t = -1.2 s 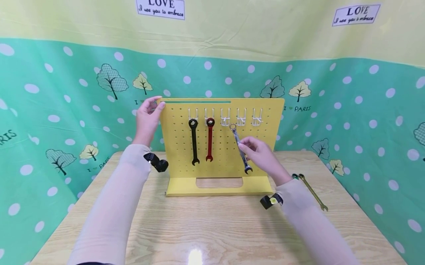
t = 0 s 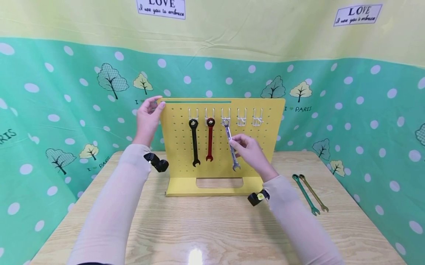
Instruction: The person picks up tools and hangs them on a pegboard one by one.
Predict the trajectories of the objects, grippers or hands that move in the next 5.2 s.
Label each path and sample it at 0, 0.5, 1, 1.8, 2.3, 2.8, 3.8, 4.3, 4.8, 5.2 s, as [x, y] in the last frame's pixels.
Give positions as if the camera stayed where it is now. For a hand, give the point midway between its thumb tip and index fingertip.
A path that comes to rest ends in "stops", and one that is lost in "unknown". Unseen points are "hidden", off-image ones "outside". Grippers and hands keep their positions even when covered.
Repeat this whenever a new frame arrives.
silver combination wrench: [231, 145] [227, 144] [226, 141] stops
right hand: [227, 142] [224, 141] [223, 139] [226, 142] [231, 146] [248, 155] [293, 177] [302, 186] [301, 189] [300, 192]

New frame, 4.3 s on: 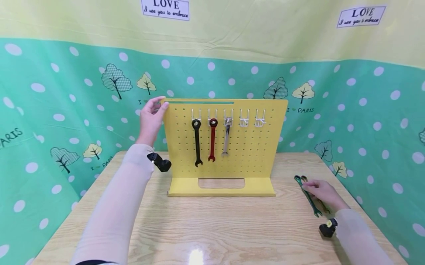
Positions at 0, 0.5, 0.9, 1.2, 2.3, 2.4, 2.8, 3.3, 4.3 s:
green combination wrench: [308, 196] [309, 196] [308, 196] [307, 195] [310, 195] [311, 194] [306, 188] [290, 171] [260, 146]
right hand: [304, 187] [303, 190] [302, 193] [303, 194] [303, 188] [304, 187] [300, 179] [283, 161] [253, 137]

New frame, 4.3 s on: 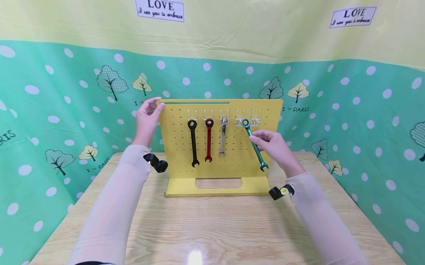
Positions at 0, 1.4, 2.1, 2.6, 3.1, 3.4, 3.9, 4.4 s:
green combination wrench: [255, 145] [240, 142] [238, 139] stops
right hand: [249, 137] [238, 136] [243, 141] [264, 156] [291, 169] [304, 179] [309, 187] [308, 189]

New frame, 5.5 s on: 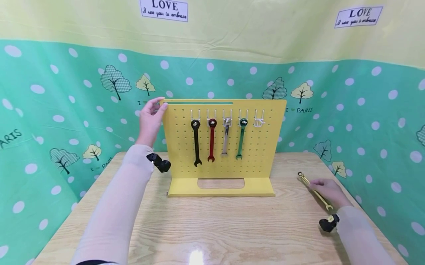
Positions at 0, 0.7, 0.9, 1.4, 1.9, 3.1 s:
gold combination wrench: [315, 191] [304, 174] [299, 168] [287, 152] [275, 144] [261, 142]
right hand: [309, 184] [296, 166] [292, 161] [279, 145] [268, 137] [259, 137]

